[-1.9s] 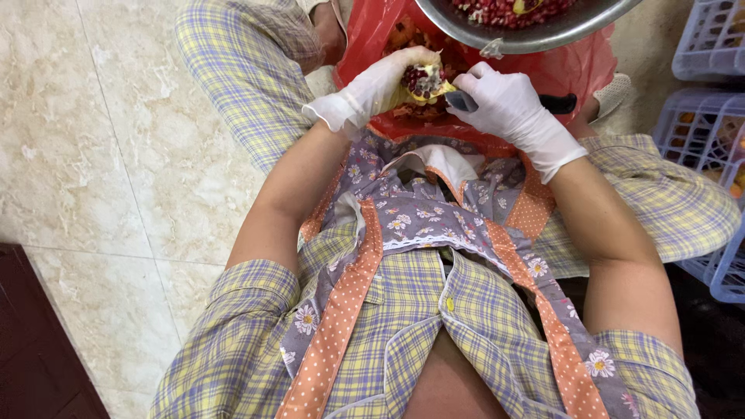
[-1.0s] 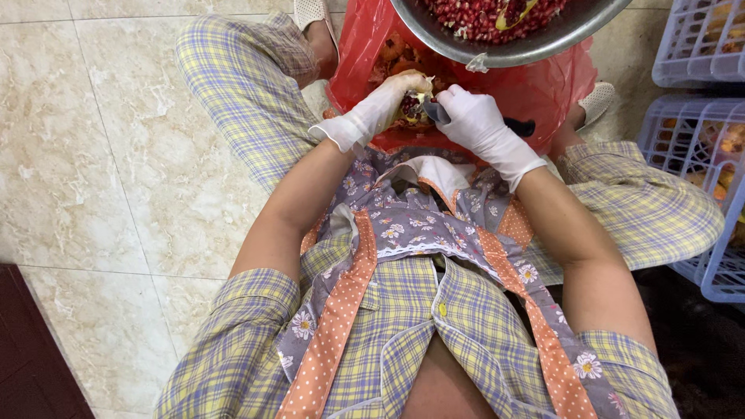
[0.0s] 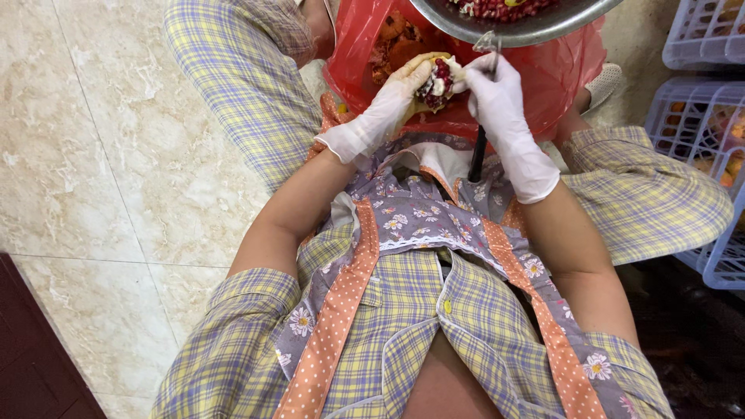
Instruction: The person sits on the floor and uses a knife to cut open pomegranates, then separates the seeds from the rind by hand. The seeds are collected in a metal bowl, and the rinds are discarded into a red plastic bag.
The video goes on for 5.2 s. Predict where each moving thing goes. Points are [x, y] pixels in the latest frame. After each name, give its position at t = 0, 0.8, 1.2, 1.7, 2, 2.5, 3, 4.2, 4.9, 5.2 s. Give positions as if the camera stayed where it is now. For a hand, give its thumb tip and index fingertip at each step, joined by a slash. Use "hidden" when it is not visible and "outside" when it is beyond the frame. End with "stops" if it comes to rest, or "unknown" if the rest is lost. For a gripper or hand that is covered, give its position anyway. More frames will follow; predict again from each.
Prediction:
black-handled knife: [484, 116] [516, 82] [548, 2] outside [540, 11] [529, 16] [523, 22] outside outside outside
partly peeled pomegranate chunk: [435, 81] [472, 17] outside outside outside outside outside outside stops
left hand: [428, 61]/[445, 55] outside outside outside outside outside outside outside outside outside
right hand: [469, 72]/[470, 72] [498, 22]/[497, 18] outside outside outside outside outside outside outside outside

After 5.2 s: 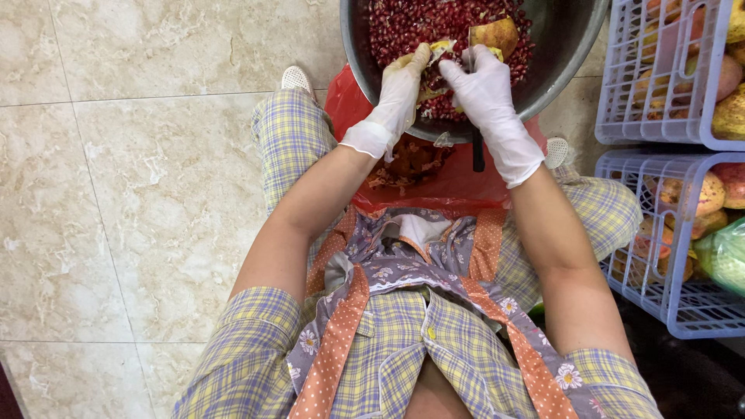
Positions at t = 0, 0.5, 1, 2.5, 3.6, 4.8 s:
black-handled knife: [475, 111] [475, 122] [477, 114] [487, 108] [487, 88] [491, 113]
left hand: [422, 45]/[428, 54] [426, 45]/[433, 55] [427, 46]/[427, 57] [431, 41]/[421, 39] [447, 83]/[445, 31] [447, 86]/[445, 38]
right hand: [446, 59]/[457, 61] [453, 52]/[454, 67] [448, 60]/[455, 69] [457, 60]/[470, 58] [456, 62]/[467, 48] [449, 69]/[460, 55]

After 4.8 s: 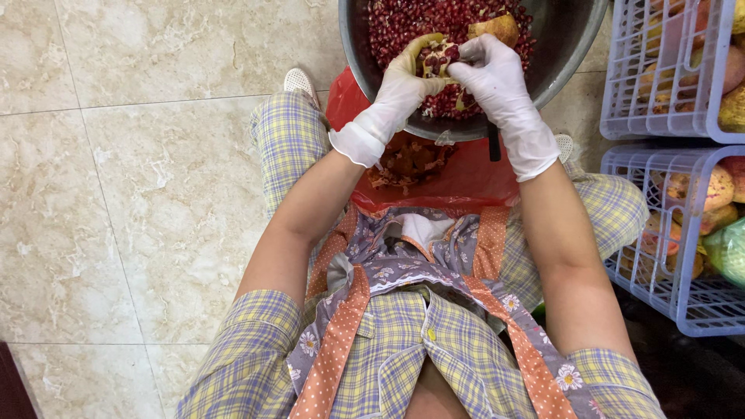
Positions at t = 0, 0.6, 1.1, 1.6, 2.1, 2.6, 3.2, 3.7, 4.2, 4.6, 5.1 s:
black-handled knife: [491, 111] [488, 114] [492, 115] [496, 131] [482, 122] [493, 130] [491, 134] [487, 133] [512, 92] [547, 55] [580, 67]
partly peeled pomegranate chunk: [438, 59] [440, 68] [441, 66] [437, 59] [439, 59] [442, 50] [435, 53] [442, 59] [430, 68] [400, 130] hidden
left hand: [446, 85]/[443, 37] [445, 93]/[446, 45] [446, 91]/[446, 41] [440, 82]/[440, 31] [444, 82]/[441, 34] [432, 76]/[445, 34] [431, 80]/[441, 31] [418, 84]/[449, 39] [429, 101]/[429, 37] [398, 162]/[404, 106] [411, 149]/[410, 137]
right hand: [448, 67]/[459, 53] [453, 58]/[465, 52] [461, 63]/[465, 50] [467, 65]/[474, 35] [452, 69]/[462, 32] [485, 46]/[459, 91] [470, 67]/[467, 37] [474, 56]/[471, 39] [524, 21]/[506, 35] [578, 12]/[542, 17] [649, 55]/[594, 46]

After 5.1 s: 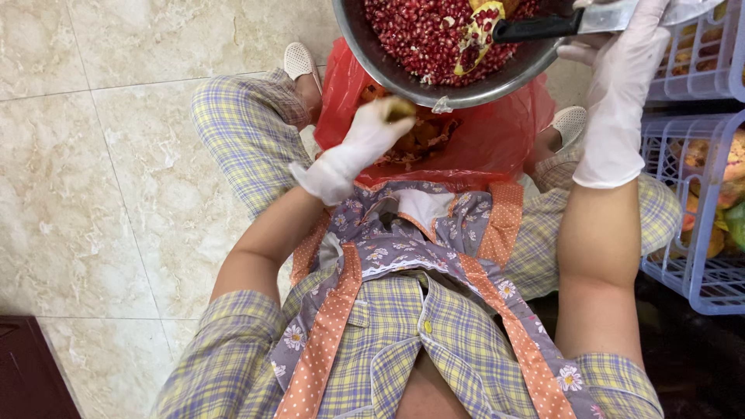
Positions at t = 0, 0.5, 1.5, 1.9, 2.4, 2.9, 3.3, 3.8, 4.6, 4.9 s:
black-handled knife: [588, 21] [553, 82] [509, 74] [509, 69] [522, 69] [484, 128] [466, 158] [445, 156] [451, 132] [519, 127]
long yellow pomegranate wedge: [478, 37] [482, 25] [490, 21] [488, 23] [494, 23] [501, 26] stops
left hand: [409, 121]/[408, 109] [465, 50]/[451, 39] [476, 47]/[476, 35] [468, 27]/[472, 20] [416, 111]/[423, 103] [401, 117]/[394, 112] [440, 37]/[441, 19] [420, 70]/[414, 65] [410, 30]/[411, 29] [398, 127]/[410, 118]
right hand: [665, 1]/outside [563, 15]/[545, 37] [508, 6]/[505, 15] [505, 5]/[500, 12] outside/[526, 11] [445, 122]/[446, 107] [433, 148]/[435, 135] [427, 155]/[435, 144] [437, 132]/[441, 124] [526, 62]/[498, 92]

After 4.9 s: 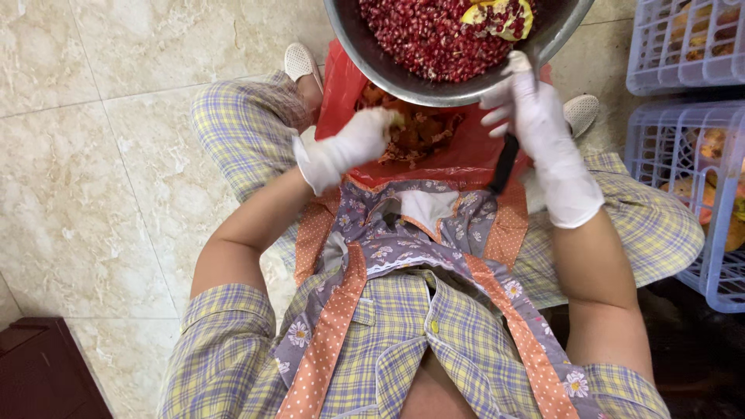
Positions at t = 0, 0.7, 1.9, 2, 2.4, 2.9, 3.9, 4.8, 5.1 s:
black-handled knife: [514, 126] [588, 55] [486, 25] [473, 29] [473, 35] [467, 39] [489, 29] [476, 29] [498, 28]
long yellow pomegranate wedge: [499, 17] [502, 29] [453, 10] outside [454, 12] [452, 5] outside outside outside
left hand: [395, 129]/[407, 119] [491, 38]/[506, 10] outside outside outside outside outside outside outside
right hand: [518, 60]/[493, 91] [597, 156]/[581, 57] [474, 51]/[470, 59] [474, 56]/[468, 62] [474, 58]/[470, 58] [476, 56]/[466, 62] [492, 49]/[474, 55] [488, 51]/[477, 54] [507, 39]/[494, 48]

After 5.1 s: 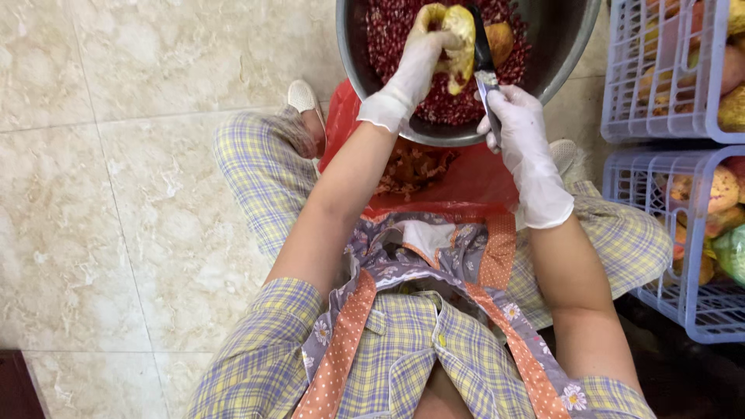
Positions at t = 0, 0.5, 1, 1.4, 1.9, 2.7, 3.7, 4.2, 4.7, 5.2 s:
black-handled knife: [485, 77] [459, 80] [489, 85] [575, 60] [555, 70] [570, 85] [536, 80] [513, 89] [470, 92] [497, 89]
long yellow pomegranate wedge: [454, 44] [436, 40] [442, 37] [445, 35] [442, 53] [403, 195] stops
rounded orange pomegranate piece: [498, 43] [498, 43] [498, 43] [498, 43] [498, 43] [498, 43] [501, 81] [445, 74] [457, 54] [458, 47]
left hand: [453, 42]/[449, 15] [429, 30]/[440, 25] [429, 27]/[451, 16] [449, 30]/[433, 5] [438, 51]/[436, 39] [436, 112]/[432, 95] [482, 107]/[485, 84] [435, 44]/[462, 37] [429, 20]/[473, 28] [437, 34]/[457, 30]
right hand: [493, 87]/[481, 93] [470, 98]/[467, 104] [469, 114]/[466, 112] [527, 72]/[543, 59] [514, 90]/[516, 67] [552, 98]/[548, 81] [514, 88]/[515, 82] [527, 86]/[510, 80] [476, 100]/[468, 111] [477, 100]/[469, 105]

